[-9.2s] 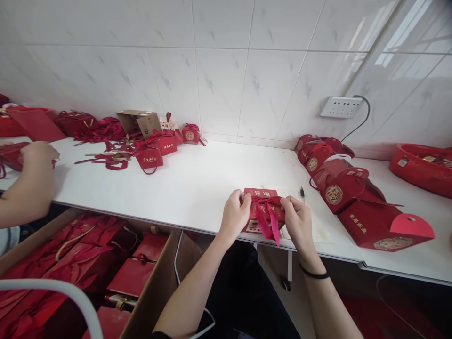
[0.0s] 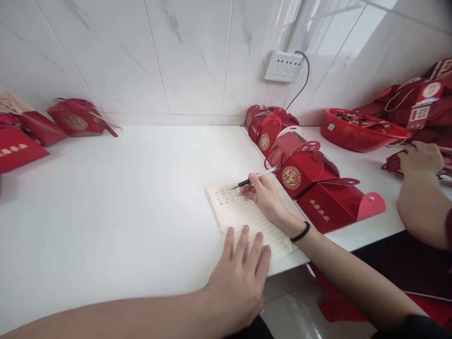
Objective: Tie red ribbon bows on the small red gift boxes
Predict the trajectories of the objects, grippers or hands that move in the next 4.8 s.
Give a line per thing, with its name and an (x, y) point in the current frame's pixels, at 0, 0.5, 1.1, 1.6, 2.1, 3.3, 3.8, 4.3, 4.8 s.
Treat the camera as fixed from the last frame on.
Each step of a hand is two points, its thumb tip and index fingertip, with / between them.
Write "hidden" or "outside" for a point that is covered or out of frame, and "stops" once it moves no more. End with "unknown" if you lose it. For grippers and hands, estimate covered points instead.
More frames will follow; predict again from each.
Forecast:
small red gift box with gold emblem and cord handle: outside outside outside outside outside outside outside (119, 262) (186, 195)
black and clear pen: (253, 179) (264, 182) (271, 187) (271, 187) (273, 186) (281, 180) (284, 183) (266, 199) (287, 213)
left hand: (269, 285)/(269, 247) (266, 271)/(268, 253) (269, 276)/(270, 254) (270, 276)/(271, 255) (270, 276)/(272, 255) (138, 199)/(128, 177) outside (102, 263)/(104, 210) (172, 186)/(174, 167)
right hand: (251, 172)/(250, 180) (240, 182)/(245, 186) (243, 190)/(254, 198) (243, 191)/(254, 198) (245, 190)/(254, 197) (256, 174)/(257, 181) (259, 175)/(258, 182) (262, 182)/(251, 174) (201, 163)/(207, 181)

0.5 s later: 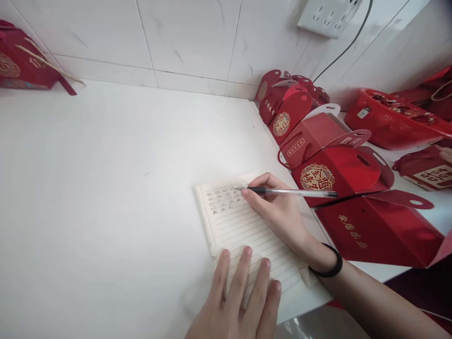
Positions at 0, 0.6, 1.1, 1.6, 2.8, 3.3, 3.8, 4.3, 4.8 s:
small red gift box with gold emblem and cord handle: hidden hidden hidden hidden hidden hidden hidden (146, 219) (152, 234)
black and clear pen: (288, 192) (292, 196) (292, 196) (295, 195) (328, 199) (331, 205) (284, 215) hidden hidden
left hand: (269, 308)/(274, 284) (272, 316)/(277, 286) (274, 318)/(278, 286) (275, 318)/(278, 286) (83, 200)/(59, 164) unknown
right hand: (247, 185)/(252, 189) (248, 192)/(262, 206) (248, 194)/(262, 206) (250, 193)/(264, 206) (271, 173)/(270, 182) (274, 175)/(270, 182) (273, 182)/(259, 169) (184, 153)/(196, 181) (194, 163)/(199, 182)

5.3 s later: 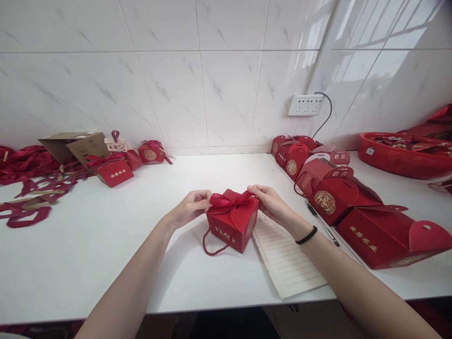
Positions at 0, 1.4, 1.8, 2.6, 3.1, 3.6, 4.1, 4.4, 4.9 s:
small red gift box with gold emblem and cord handle: (232, 222) hidden hidden (195, 312) (192, 328) (194, 306) (189, 309) outside outside
left hand: (216, 202)/(211, 206) (167, 99)/(191, 109) (137, 132)/(147, 135) (187, 250)/(182, 256) (184, 269)/(173, 279) (177, 281)/(160, 292) (177, 277)/(155, 290) (183, 272)/(166, 283) (181, 284)/(183, 295)
right hand: (247, 186)/(248, 197) (252, 69)/(223, 118) (292, 98)/(271, 165) (231, 240)/(240, 244) (225, 256)/(251, 268) (231, 261)/(244, 261) (232, 255)/(245, 266) (199, 265)/(204, 269) (203, 260)/(190, 261)

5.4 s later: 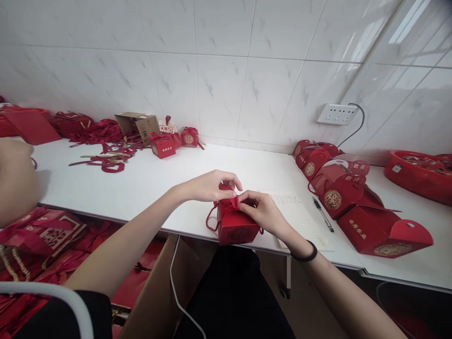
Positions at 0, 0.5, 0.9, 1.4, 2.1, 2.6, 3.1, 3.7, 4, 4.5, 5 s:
left hand: (236, 195)/(239, 195) (232, 200)/(233, 203) (231, 202)/(235, 206) (238, 204)/(238, 205) (235, 195)/(240, 207) (229, 196)/(234, 206) (228, 210)/(226, 214) (226, 214)/(223, 219) (225, 214)/(225, 216) (225, 211)/(224, 215) (222, 206)/(213, 216)
right hand: (238, 204)/(235, 206) (238, 201)/(241, 201) (240, 200)/(241, 201) (241, 199)/(241, 200) (246, 210)/(240, 208) (252, 208)/(246, 210) (254, 206)/(260, 220) (248, 214)/(253, 221) (242, 208)/(250, 222) (247, 212)/(253, 218) (252, 211)/(260, 217)

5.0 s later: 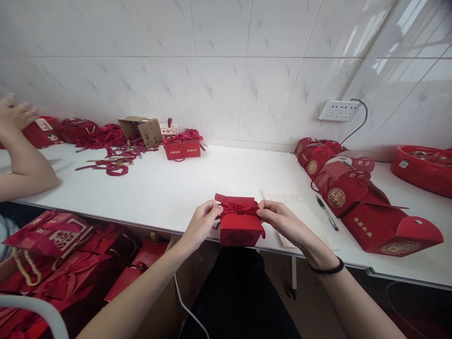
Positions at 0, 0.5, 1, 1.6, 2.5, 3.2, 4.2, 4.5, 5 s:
small red gift box with gold emblem and cord handle: (240, 223) (239, 225) (242, 226) (244, 227) (245, 211) (244, 212) (238, 207) (240, 200) (242, 201)
left hand: (223, 206)/(215, 216) (225, 208)/(216, 218) (224, 206)/(219, 207) (243, 212)/(243, 215) (239, 210)/(234, 196) (229, 208)/(223, 219) (236, 188)/(240, 194) (234, 178)/(237, 179) (230, 202)/(232, 201)
right hand: (254, 210)/(261, 216) (251, 210)/(261, 221) (269, 200)/(269, 215) (267, 204)/(273, 212) (269, 190)/(272, 197) (261, 206)/(272, 225) (249, 225)/(258, 235) (245, 223)/(251, 233) (228, 237)/(235, 254)

